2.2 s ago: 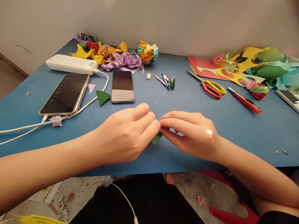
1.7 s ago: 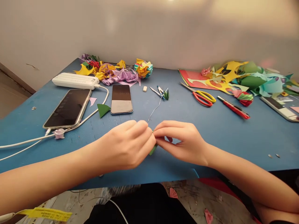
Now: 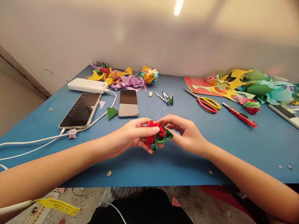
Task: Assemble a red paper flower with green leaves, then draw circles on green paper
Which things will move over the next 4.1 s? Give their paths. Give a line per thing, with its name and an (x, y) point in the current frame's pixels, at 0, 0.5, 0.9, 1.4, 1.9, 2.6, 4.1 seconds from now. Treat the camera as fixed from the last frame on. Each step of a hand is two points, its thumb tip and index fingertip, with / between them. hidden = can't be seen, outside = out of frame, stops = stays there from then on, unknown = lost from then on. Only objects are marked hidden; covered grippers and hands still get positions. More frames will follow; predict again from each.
red paper flower with green leaves: (157, 134) (154, 126) (156, 131) (156, 133) (156, 132) (157, 132) (156, 134)
left hand: (162, 129)/(163, 130) (157, 123)/(159, 115) (161, 130)/(167, 124) (155, 135)/(157, 131) (154, 134)/(157, 136) (154, 134)/(151, 133) (156, 135)/(150, 141)
right hand: (164, 130)/(157, 126) (162, 135)/(163, 128) (164, 133)/(163, 127) (163, 135)/(160, 130) (161, 137)/(158, 129) (163, 134)/(159, 130) (164, 137)/(155, 130)

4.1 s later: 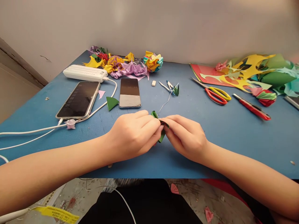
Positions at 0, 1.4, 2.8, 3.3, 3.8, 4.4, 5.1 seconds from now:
red paper flower with green leaves: (159, 126) (159, 136) (156, 121) (156, 127) (157, 125) (158, 142) (160, 144)
left hand: (159, 128)/(153, 133) (157, 131)/(154, 135) (157, 129)/(156, 126) (154, 132)/(154, 134) (153, 128)/(158, 131) (156, 131)/(153, 136) (157, 134)/(149, 141)
right hand: (168, 130)/(159, 122) (166, 133)/(159, 129) (167, 131)/(167, 128) (167, 131)/(163, 127) (166, 132)/(164, 128) (166, 136)/(162, 132) (168, 138)/(163, 135)

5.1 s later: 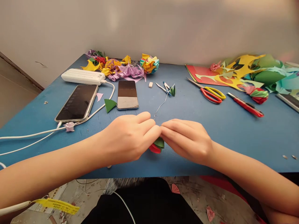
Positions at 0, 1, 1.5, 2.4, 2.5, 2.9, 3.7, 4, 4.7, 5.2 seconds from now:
red paper flower with green leaves: (157, 143) (160, 134) (161, 138) (158, 126) (159, 126) (156, 122) (156, 125) (156, 132) (156, 131) (153, 121)
left hand: (153, 133)/(147, 140) (156, 132)/(150, 137) (157, 137)/(150, 138) (154, 131)/(153, 125) (154, 131)/(154, 126) (153, 135)/(159, 132) (156, 140)/(164, 138) (159, 133)/(158, 122) (173, 139)/(176, 125) (163, 123)/(163, 115)
right hand: (165, 136)/(159, 134) (167, 138)/(163, 134) (166, 136)/(162, 137) (167, 135)/(159, 131) (166, 136)/(159, 131) (168, 134)/(158, 131) (166, 133)/(159, 129) (170, 134)/(164, 131) (170, 138)/(165, 136) (167, 127)/(164, 117)

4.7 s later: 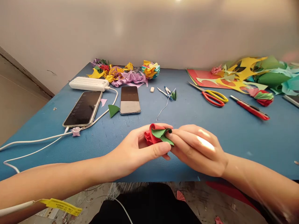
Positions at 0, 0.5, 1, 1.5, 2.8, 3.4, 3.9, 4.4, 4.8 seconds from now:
red paper flower with green leaves: (157, 136) (154, 126) (156, 129) (157, 129) (159, 134) (159, 141) (161, 137) (158, 133) (157, 132)
left hand: (174, 144)/(176, 130) (164, 128)/(164, 121) (168, 134)/(164, 121) (157, 134)/(158, 126) (156, 134)/(155, 138) (156, 135)/(152, 142) (157, 137)/(159, 142) (161, 134)/(159, 120) (173, 139)/(168, 124)
right hand: (171, 142)/(166, 141) (168, 131)/(165, 123) (168, 130)/(167, 128) (165, 132)/(164, 127) (163, 137)/(160, 132) (164, 143)/(161, 138) (169, 143)/(164, 139) (171, 135)/(165, 135) (169, 135)/(165, 132)

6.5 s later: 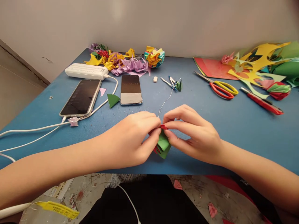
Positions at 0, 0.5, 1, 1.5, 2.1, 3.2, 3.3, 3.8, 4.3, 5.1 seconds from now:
red paper flower with green leaves: (162, 142) (162, 143) (164, 142) (164, 141) (163, 142) (155, 111) (153, 109) (152, 108) (154, 113) (156, 111)
left hand: (158, 130)/(156, 140) (159, 133)/(154, 140) (162, 135)/(155, 145) (157, 138)/(155, 141) (159, 137)/(155, 143) (163, 112)/(161, 106) (160, 109)/(161, 105) (157, 107)/(160, 105) (162, 114)/(165, 110) (162, 110)/(164, 107)
right hand: (167, 132)/(164, 132) (169, 133)/(162, 136) (168, 136)/(165, 137) (168, 134)/(166, 136) (170, 137)/(166, 139) (175, 107)/(165, 104) (175, 104)/(167, 100) (163, 121)/(173, 117) (167, 120)/(163, 118) (182, 115)/(174, 105)

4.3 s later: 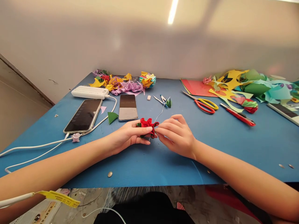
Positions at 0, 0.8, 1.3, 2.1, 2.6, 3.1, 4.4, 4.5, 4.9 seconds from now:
red paper flower with green leaves: (148, 128) (150, 127) (151, 131) (147, 113) stops
folded green paper leaf: (168, 103) (168, 103) (168, 103) (173, 104) (163, 123) (148, 134) (137, 147) (137, 147) (137, 143)
thin silver wire: (159, 115) (159, 115) (159, 115) (159, 115) (159, 115) (159, 115) (150, 125) (150, 124) (147, 141)
left hand: (154, 129)/(157, 125) (153, 126)/(156, 123) (154, 136)/(154, 125) (150, 145)/(147, 138) (146, 135)/(144, 131) (146, 144)/(147, 144) (136, 131)/(136, 134) (135, 137)/(139, 139) (143, 147)/(138, 144)
right hand: (159, 133)/(155, 133) (170, 129)/(163, 121) (173, 110)/(172, 106) (172, 105)/(176, 107) (164, 127)/(172, 132) (154, 144)/(154, 143) (158, 129)/(152, 127) (160, 128)/(154, 124) (157, 145)/(151, 141)

